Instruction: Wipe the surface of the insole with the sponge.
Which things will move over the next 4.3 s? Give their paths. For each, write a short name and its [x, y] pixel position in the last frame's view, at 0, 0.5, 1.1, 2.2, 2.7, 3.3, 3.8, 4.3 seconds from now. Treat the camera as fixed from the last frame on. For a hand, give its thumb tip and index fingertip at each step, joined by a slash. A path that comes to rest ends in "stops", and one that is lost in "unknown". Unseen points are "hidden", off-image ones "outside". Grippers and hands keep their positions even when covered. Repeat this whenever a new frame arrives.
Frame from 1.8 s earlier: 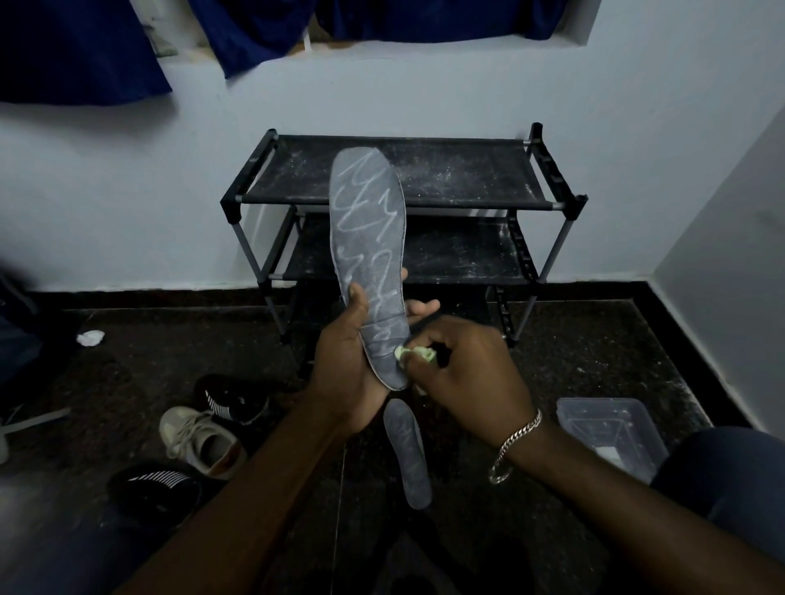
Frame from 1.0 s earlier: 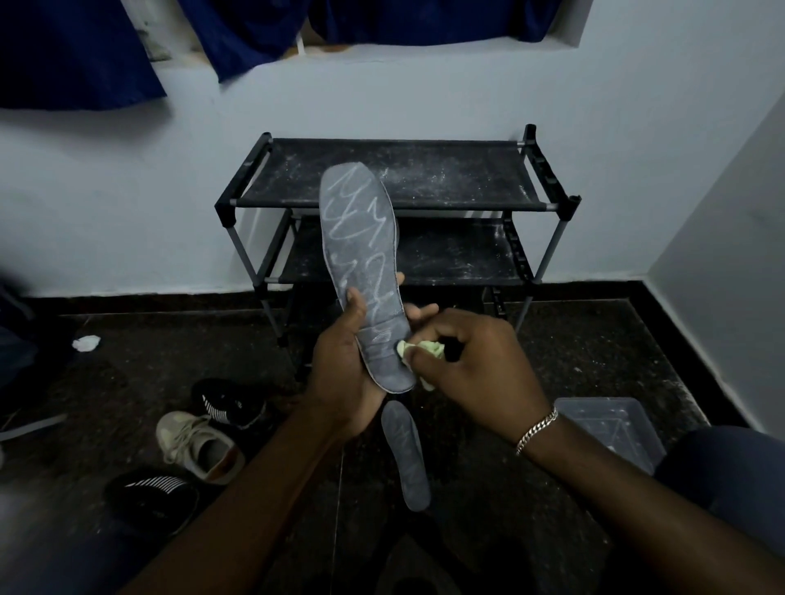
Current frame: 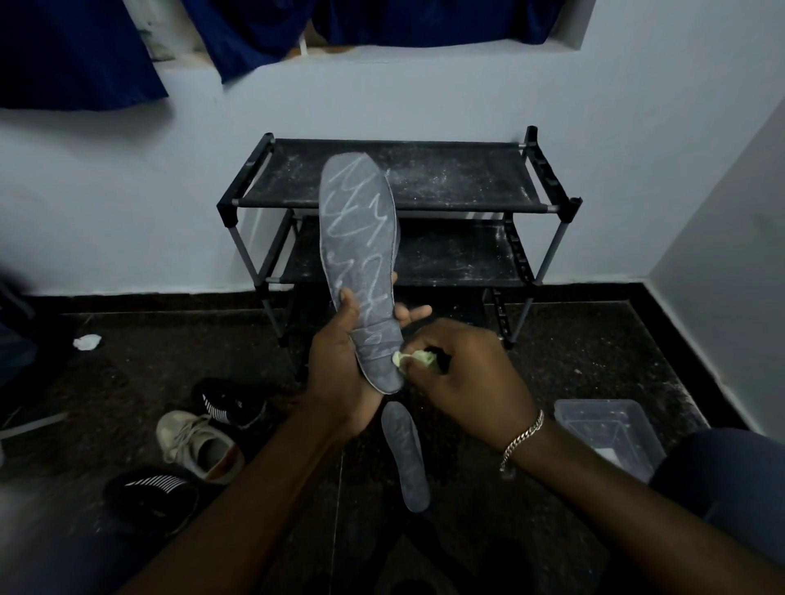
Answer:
gray insole with white scribbles: [363, 271] [382, 278] [383, 277] [377, 280] [384, 293] [386, 296] stops
small yellow-green sponge: [415, 358] [408, 355] [408, 359] [416, 354] [409, 350] [402, 359] [397, 362] [409, 359]
left hand: [350, 289]/[402, 288] [369, 295]/[424, 317] [368, 295]/[427, 321] [367, 292]/[427, 317] [369, 289]/[432, 311] [371, 293]/[439, 313] [370, 293]/[434, 312] [373, 296]/[442, 314]
right hand: [402, 361]/[404, 359] [398, 360]/[394, 358] [403, 354]/[401, 357] [404, 350]/[406, 350] [401, 354]/[397, 349] [394, 357]/[391, 353] [389, 364]/[384, 362] [402, 356]/[400, 354]

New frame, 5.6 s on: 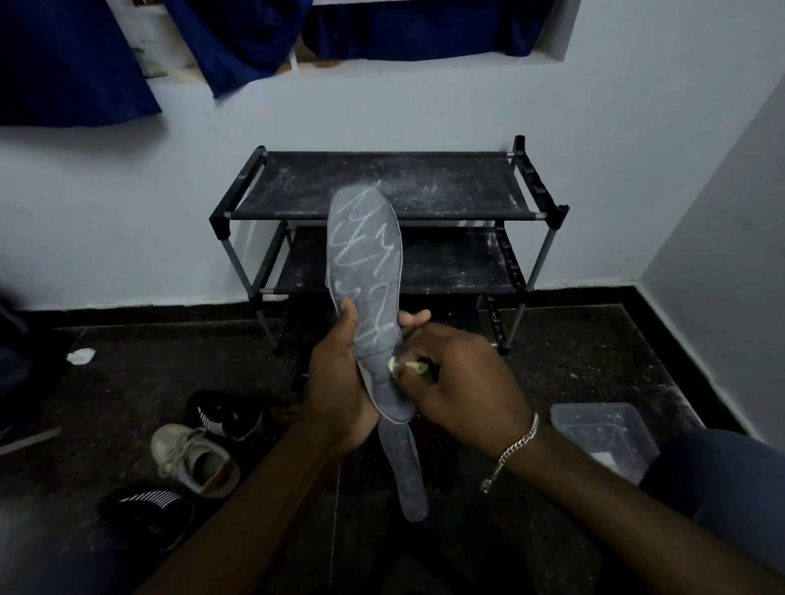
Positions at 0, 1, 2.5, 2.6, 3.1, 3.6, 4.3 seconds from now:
gray insole with white scribbles: [370, 302] [373, 306] [369, 320] [376, 322] [378, 323] [382, 326] [386, 329]
small yellow-green sponge: [407, 366] [402, 367] [395, 356] [391, 359] [385, 367] [393, 363] [396, 362]
right hand: [398, 368]/[400, 371] [395, 371]/[395, 372] [389, 359]/[386, 354] [384, 361]/[379, 352] [378, 373]/[371, 370] [387, 364]/[380, 360] [385, 364]/[381, 363]

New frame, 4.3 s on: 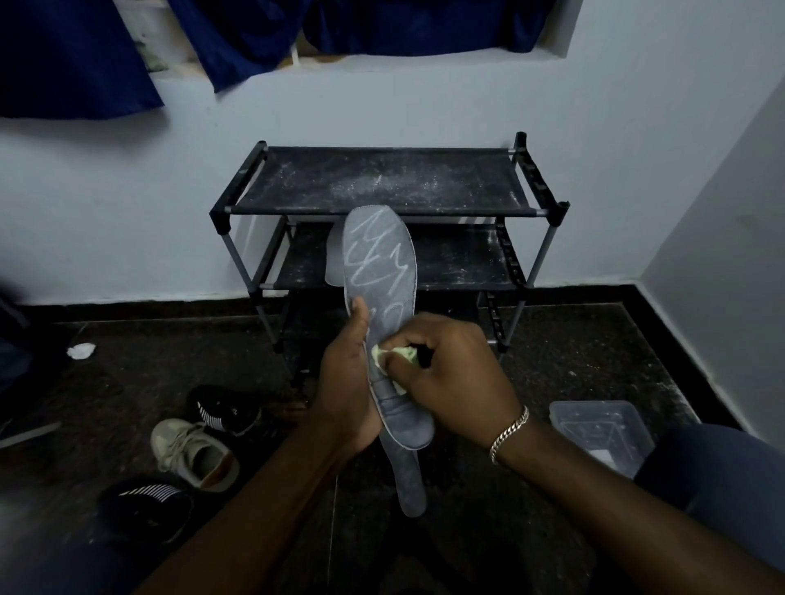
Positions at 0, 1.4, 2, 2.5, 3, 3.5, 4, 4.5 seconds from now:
small yellow-green sponge: [395, 356] [400, 351] [406, 351] [396, 361] [411, 356] [408, 353] [411, 358] [414, 343]
left hand: [359, 302]/[412, 311] [364, 304]/[417, 312] [366, 305]/[421, 314] [360, 303]/[418, 318] [365, 306]/[425, 321] [364, 304]/[424, 317] stops
right hand: [384, 358]/[380, 357] [388, 356]/[385, 359] [397, 349]/[394, 355] [388, 364]/[384, 368] [404, 352]/[403, 357] [401, 356]/[402, 362] [403, 354]/[406, 358] [406, 344]/[405, 345]

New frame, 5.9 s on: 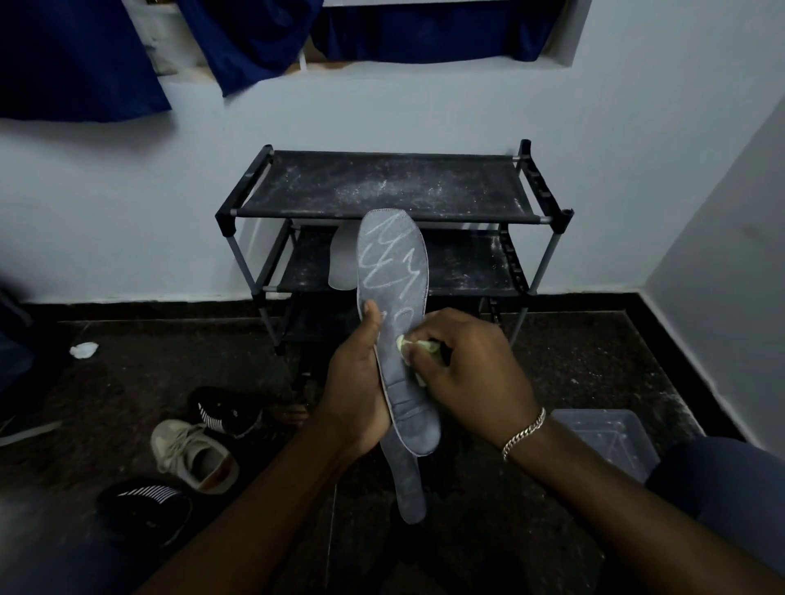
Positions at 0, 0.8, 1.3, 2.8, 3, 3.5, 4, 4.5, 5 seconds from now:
gray insole with white scribbles: [396, 329] [390, 328] [396, 330] [398, 332] [407, 345] [399, 335] [398, 336] [403, 342] [406, 346]
small yellow-green sponge: [417, 346] [405, 364] [414, 347] [403, 356] [408, 345] [404, 361] [412, 355] [405, 357] [414, 354]
left hand: [372, 309]/[430, 320] [365, 306]/[420, 314] [370, 309]/[432, 319] [369, 307]/[420, 307] [374, 310]/[423, 308] [365, 308]/[421, 312] [364, 311]/[423, 317] stops
right hand: [410, 347]/[407, 346] [407, 370]/[396, 366] [409, 356]/[410, 339] [394, 357]/[387, 350] [400, 344]/[395, 338] [394, 362]/[390, 364] [401, 354]/[397, 356] [395, 358]/[391, 362] [403, 350]/[401, 354]

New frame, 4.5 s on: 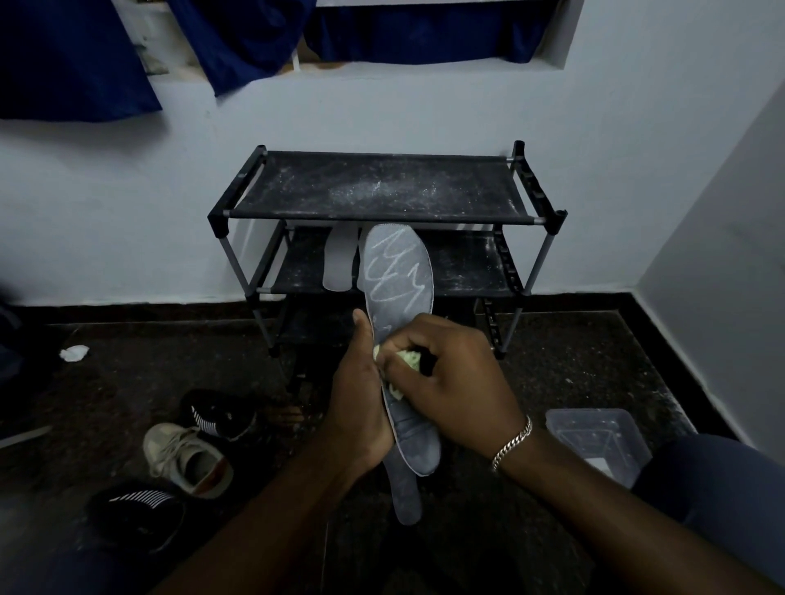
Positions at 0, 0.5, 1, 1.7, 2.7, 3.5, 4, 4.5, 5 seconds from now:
small yellow-green sponge: [400, 358] [409, 356] [402, 361] [398, 369] [424, 327] [419, 332] [422, 336] [422, 324] [414, 338]
left hand: [361, 315]/[418, 325] [364, 319]/[420, 323] [361, 315]/[416, 321] [344, 309]/[415, 319] [423, 377]/[435, 335] [429, 367]/[436, 331] [420, 368]/[427, 333] stops
right hand: [389, 360]/[386, 364] [397, 352]/[396, 356] [388, 364]/[385, 367] [385, 367]/[384, 371] [418, 331]/[416, 320] [414, 337]/[410, 331] [420, 333]/[417, 329] [418, 328]/[414, 320] [411, 338]/[410, 334]

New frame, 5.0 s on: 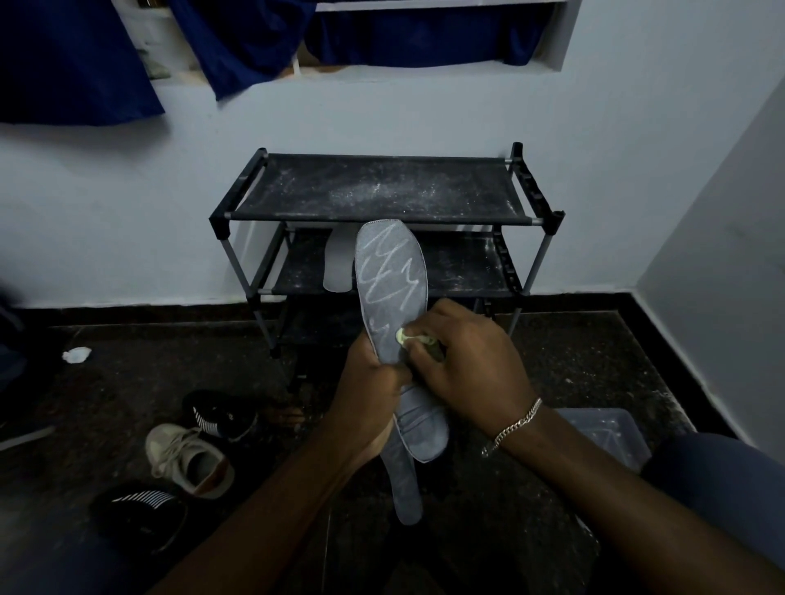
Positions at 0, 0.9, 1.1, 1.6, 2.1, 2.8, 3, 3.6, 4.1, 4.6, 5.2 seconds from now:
gray insole with white scribbles: [392, 339] [399, 344] [398, 342] [403, 347] [407, 346] [414, 348] [420, 352] [417, 354] [414, 350] [417, 355] [416, 356]
left hand: [421, 362]/[428, 328] [421, 359]/[435, 347] [416, 356]/[427, 330] [420, 349]/[439, 344] [431, 357]/[444, 346] [434, 366]/[447, 343] [440, 371]/[449, 336] [444, 376]/[449, 330] [430, 363]/[445, 338] [438, 374]/[440, 321] [433, 372]/[434, 322]
right hand: [410, 338]/[409, 333] [408, 329]/[404, 325] [411, 332]/[409, 329] [406, 336]/[399, 330] [402, 351]/[394, 348] [403, 347]/[397, 346] [406, 335]/[401, 332] [408, 332]/[407, 329] [402, 342]/[398, 341] [411, 327]/[408, 325] [408, 329]/[403, 327]

